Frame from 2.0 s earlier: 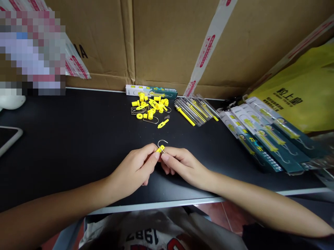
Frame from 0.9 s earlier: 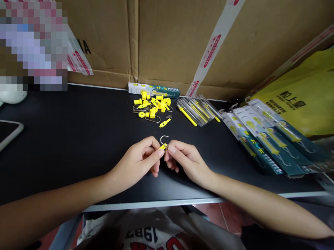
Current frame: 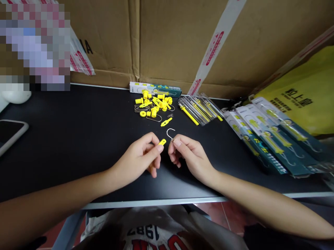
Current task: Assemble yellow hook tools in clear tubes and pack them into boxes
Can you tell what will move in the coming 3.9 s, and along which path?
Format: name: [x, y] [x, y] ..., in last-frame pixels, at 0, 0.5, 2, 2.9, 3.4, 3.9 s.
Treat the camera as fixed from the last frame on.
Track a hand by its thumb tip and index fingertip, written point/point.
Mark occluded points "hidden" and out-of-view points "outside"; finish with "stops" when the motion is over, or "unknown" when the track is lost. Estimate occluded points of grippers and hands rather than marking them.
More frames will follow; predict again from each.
yellow plastic rod with spring: [161, 144] [157, 151] [162, 149] stops
metal wire hook: [170, 136] [169, 143] [169, 142] [168, 145] [167, 147] [172, 146]
left hand: [165, 146]/[159, 151] [165, 151]/[160, 156] [163, 152]/[159, 157] [160, 150]/[157, 157] [159, 150]/[156, 158] [157, 149]/[155, 155]
right hand: [173, 141]/[170, 154] [167, 150]/[164, 164] [167, 150]/[167, 166] [168, 148]/[169, 165] [165, 151]/[169, 166] [169, 149]/[161, 163]

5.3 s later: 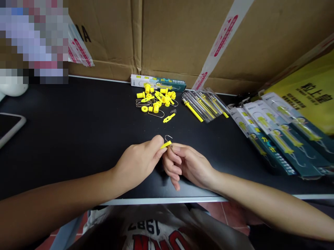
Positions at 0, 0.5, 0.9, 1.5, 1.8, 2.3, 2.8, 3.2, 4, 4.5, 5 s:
yellow plastic rod with spring: [164, 145] [166, 143] [162, 146] [158, 145] [158, 144] [160, 145] [163, 142] [162, 144] [152, 145] [153, 145] [150, 142]
metal wire hook: [169, 142] [167, 139] [169, 141] [170, 137] [174, 135] [170, 140] [169, 140] [167, 140] [171, 140] [168, 145] [161, 149]
left hand: [162, 148]/[159, 153] [159, 146]/[156, 155] [159, 147]/[156, 152] [159, 145]/[156, 151] [160, 145]/[158, 149] [159, 146]/[157, 152] [158, 145]/[155, 153] [156, 149]/[154, 155] [164, 146]/[163, 145] [163, 152]/[162, 153] [156, 151]/[157, 149]
right hand: [170, 148]/[179, 161] [169, 145]/[176, 162] [170, 148]/[182, 159] [172, 142]/[180, 160] [174, 142]/[181, 159] [172, 143]/[180, 160] [171, 142]/[181, 159] [166, 147]/[174, 161] [170, 147]/[181, 161] [166, 158]/[172, 167] [164, 155]/[168, 163]

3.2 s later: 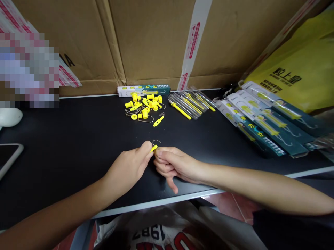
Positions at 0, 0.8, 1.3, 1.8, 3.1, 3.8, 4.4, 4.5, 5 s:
yellow plastic rod with spring: [153, 149] [144, 151] [144, 151] [141, 148] [150, 146] [153, 145] stops
metal wire hook: [156, 144] [159, 143] [158, 148] [152, 153] [157, 138] [156, 142] stops
left hand: [148, 154]/[146, 160] [154, 150]/[154, 150] [155, 156]/[154, 157] [148, 156]/[148, 154] [153, 147]/[152, 157] [151, 150]/[151, 155] stops
right hand: [155, 151]/[165, 163] [159, 150]/[171, 162] [159, 161]/[166, 169] [156, 158]/[160, 166] [162, 142]/[168, 151] [158, 145]/[162, 155] [161, 142]/[164, 152] [160, 143]/[164, 153] [158, 145]/[162, 154]

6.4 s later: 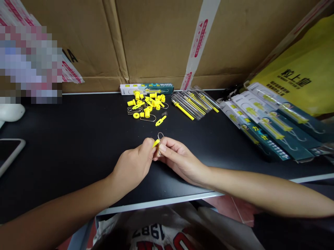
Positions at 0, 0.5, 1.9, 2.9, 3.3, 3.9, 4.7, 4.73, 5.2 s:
yellow plastic rod with spring: [156, 143] [153, 144] [157, 142] [143, 146] [148, 150] [157, 151] stops
metal wire hook: [160, 142] [160, 141] [160, 143] [156, 141] [153, 164] [160, 124] [148, 125] stops
left hand: [154, 146]/[153, 152] [152, 148]/[153, 148] [150, 149]/[152, 154] [154, 145]/[153, 146] [159, 150]/[150, 160] [156, 155]/[156, 157] stops
right hand: [160, 146]/[162, 155] [160, 145]/[161, 155] [158, 147]/[160, 158] [160, 150]/[161, 162] [159, 151]/[162, 156] [169, 116]/[172, 119] [148, 106]/[147, 105] [149, 106]/[147, 106] [151, 102]/[149, 103]

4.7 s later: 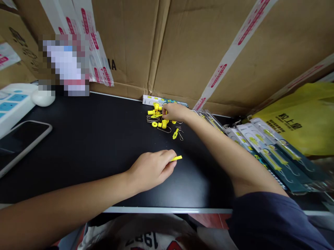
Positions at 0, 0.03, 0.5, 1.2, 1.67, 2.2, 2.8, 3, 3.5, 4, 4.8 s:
yellow plastic rod with spring: [175, 159] [175, 159] [174, 158] [168, 147] [170, 149] [171, 151] [170, 152] [169, 153] [170, 155] [172, 156] [175, 153]
metal wire hook: hidden hidden [166, 113] [179, 144] [177, 146] [175, 150] [174, 150] [172, 151] [173, 153] hidden hidden
left hand: [173, 163]/[171, 164] [173, 163]/[171, 164] [173, 161]/[171, 163] [172, 148]/[172, 154] [173, 153]/[169, 164] [172, 152]/[173, 161] [171, 154]/[169, 164] [170, 156]/[169, 165] [171, 157]/[169, 169] [173, 160]/[179, 154] [177, 154]/[178, 146]
right hand: [165, 117]/[164, 117] [166, 118]/[164, 117] [169, 114]/[168, 115] [185, 146]/[187, 146] [176, 151]/[177, 155] [176, 151]/[177, 156] [174, 149]/[177, 153] [173, 150]/[176, 154] [174, 152]/[177, 157] [177, 154]/[182, 164] [176, 158]/[175, 156]

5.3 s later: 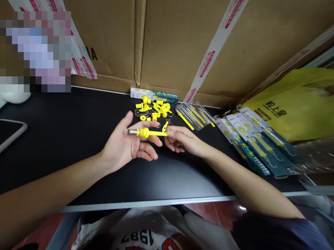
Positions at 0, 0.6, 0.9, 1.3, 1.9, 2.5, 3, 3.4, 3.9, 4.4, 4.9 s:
yellow plastic rod with spring: [147, 133] [146, 134] [140, 128] [138, 135] [151, 136] [152, 143] [151, 143] [151, 143] [151, 140] [146, 147] [147, 148]
metal wire hook: [169, 135] [155, 153] [148, 151] [135, 161] [138, 164] [137, 173] [136, 174] [135, 173] [137, 173] hidden hidden
small yellow plastic connector: hidden hidden hidden hidden hidden hidden hidden [160, 104] [167, 145] [166, 150] [167, 150]
left hand: [133, 111]/[159, 126] [143, 118]/[151, 121] [134, 113]/[143, 113] [143, 118]/[154, 119] [153, 135]/[156, 133] [157, 142]/[159, 143] [157, 141]/[156, 144] [157, 141]/[156, 144] [157, 139]/[158, 141] [159, 146]/[160, 149] [159, 146]/[159, 150]
right hand: [166, 132]/[172, 142] [152, 163]/[155, 165] [155, 178]/[149, 179] [157, 155]/[169, 161] [165, 130]/[168, 137] [169, 120]/[166, 118] [156, 106]/[158, 106] [162, 104]/[162, 105] [166, 144]/[168, 140] [166, 148]/[165, 145] [166, 148]/[165, 146]

